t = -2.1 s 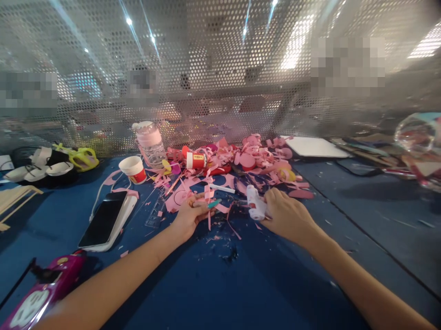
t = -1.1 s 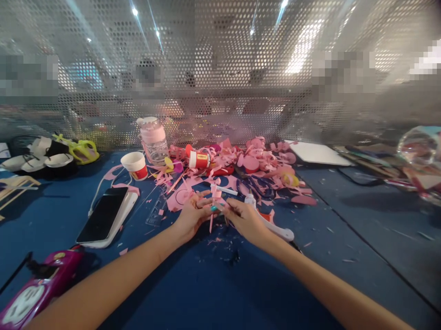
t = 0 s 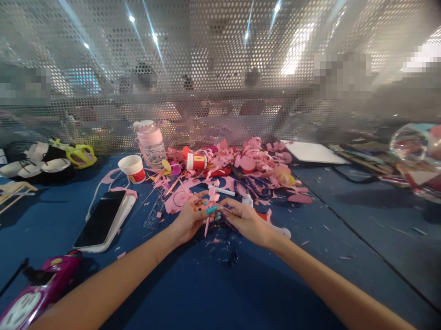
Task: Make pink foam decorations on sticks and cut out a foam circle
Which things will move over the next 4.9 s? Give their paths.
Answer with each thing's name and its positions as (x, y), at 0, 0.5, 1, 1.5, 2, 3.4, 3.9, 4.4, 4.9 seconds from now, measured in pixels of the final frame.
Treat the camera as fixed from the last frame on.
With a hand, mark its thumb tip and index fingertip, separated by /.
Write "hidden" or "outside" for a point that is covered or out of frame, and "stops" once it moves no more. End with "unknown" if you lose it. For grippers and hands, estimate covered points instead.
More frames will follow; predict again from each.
stick wrapped with pink foam strip: (210, 206) (211, 207) (211, 208) (212, 207) (212, 207) (217, 203) (216, 204) (223, 209) (226, 212)
left hand: (214, 210)/(208, 191) (215, 213)/(207, 194) (215, 213)/(206, 197) (215, 214)/(205, 198) (216, 212)/(204, 199) (220, 218)/(212, 204) (220, 217)/(212, 204) (222, 228)/(217, 210) (222, 231)/(219, 211)
right hand: (219, 209)/(216, 214) (219, 207)/(218, 209) (219, 208)/(217, 209) (221, 209)/(220, 211) (221, 208)/(221, 209) (225, 202)/(223, 204) (225, 202)/(223, 204) (224, 207)/(224, 196) (225, 205)/(223, 211)

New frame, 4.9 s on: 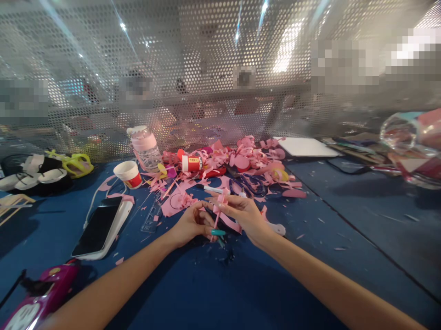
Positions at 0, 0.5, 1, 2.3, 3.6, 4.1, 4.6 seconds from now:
stick wrapped with pink foam strip: (219, 211) (219, 211) (221, 212) (212, 204) (220, 211) stops
left hand: (216, 230)/(214, 211) (217, 231)/(214, 209) (217, 232)/(215, 210) (214, 221)/(207, 207) (217, 232)/(214, 211) stops
right hand: (217, 204)/(216, 210) (217, 204)/(211, 202) (216, 206)/(211, 202) (222, 203)/(216, 203) (217, 203)/(215, 211) (219, 204)/(218, 211) (222, 200)/(218, 209)

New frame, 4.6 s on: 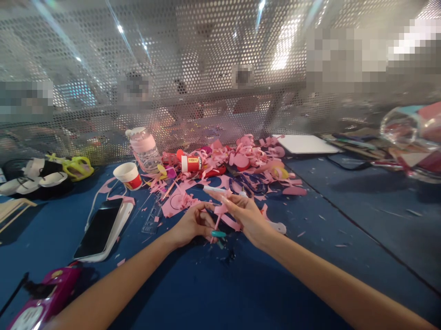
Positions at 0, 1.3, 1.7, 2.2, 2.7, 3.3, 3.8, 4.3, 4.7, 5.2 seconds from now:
stick wrapped with pink foam strip: (220, 213) (206, 198) (211, 201) (208, 198) (217, 205) (218, 206) (220, 205) (221, 206) (218, 204) (218, 203)
left hand: (218, 233)/(216, 210) (209, 209)/(199, 200) (213, 215)/(203, 201) (209, 210)/(201, 200) (214, 222)/(209, 207) (217, 227)/(208, 209) (219, 235)/(213, 204) (213, 210)/(210, 211) (221, 228)/(213, 221) (219, 223)/(215, 219)
right hand: (222, 199)/(218, 208) (222, 200)/(223, 206) (217, 212)/(217, 219) (234, 193)/(226, 206) (216, 207)/(215, 199) (209, 214)/(213, 209) (216, 204)/(218, 206) (217, 202)/(218, 210) (212, 206)/(215, 208) (215, 204)/(215, 209)

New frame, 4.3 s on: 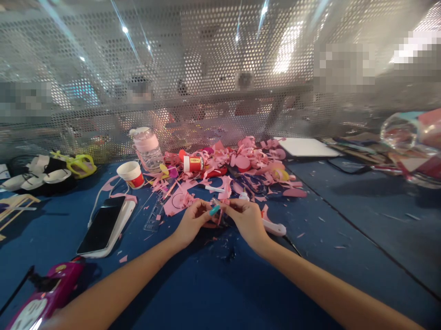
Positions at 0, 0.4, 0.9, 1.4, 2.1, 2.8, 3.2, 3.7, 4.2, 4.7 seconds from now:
stick wrapped with pink foam strip: (223, 205) (219, 203) (220, 203) (217, 203) (217, 203) (213, 201) (216, 203) (221, 203) (218, 205) (217, 207)
left hand: (215, 209)/(212, 211) (223, 227)/(214, 220) (221, 222)/(216, 219) (222, 225)/(218, 222) (221, 223)/(215, 220) (221, 220)/(216, 219) (222, 226)/(217, 221) (218, 219)/(223, 212) (221, 223)/(219, 222) (219, 224)/(220, 225)
right hand: (219, 201)/(219, 209) (214, 206)/(217, 208) (217, 203)/(217, 208) (217, 203)/(217, 209) (220, 203)/(216, 202) (229, 196)/(217, 195) (211, 211)/(211, 208) (219, 201)/(213, 203) (212, 206)/(212, 215) (211, 212)/(212, 217)

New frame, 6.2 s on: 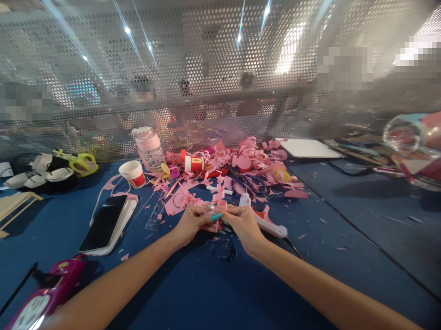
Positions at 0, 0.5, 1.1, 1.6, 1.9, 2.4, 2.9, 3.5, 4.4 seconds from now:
left hand: (218, 216)/(220, 219) (220, 224)/(220, 222) (222, 227)/(219, 222) (219, 218)/(221, 219) (218, 214)/(219, 221) (220, 219)/(218, 218) (223, 227)/(220, 218) (223, 227)/(220, 221) (221, 222)/(220, 221)
right hand: (215, 208)/(216, 221) (213, 211)/(215, 220) (216, 207)/(214, 213) (216, 207)/(217, 220) (216, 209)/(217, 219) (216, 210)/(214, 216) (220, 201)/(219, 213) (217, 204)/(215, 212) (215, 211)/(216, 217)

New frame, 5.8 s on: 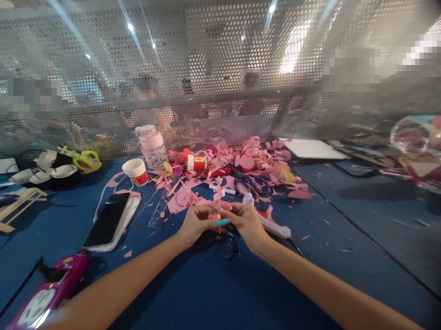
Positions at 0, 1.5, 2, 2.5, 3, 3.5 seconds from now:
white hot glue gun: (265, 222) (252, 215) (261, 207) (250, 222) (247, 223) (246, 223)
stick wrapped with pink foam strip: (218, 205) (208, 190) (209, 191) (214, 195) stops
left hand: (224, 223)/(222, 217) (214, 203)/(211, 199) (216, 206)/(213, 201) (219, 210)/(217, 205) stops
right hand: (219, 208)/(220, 215) (269, 228)/(262, 218) (260, 215)/(255, 209) (253, 230)/(252, 234) stops

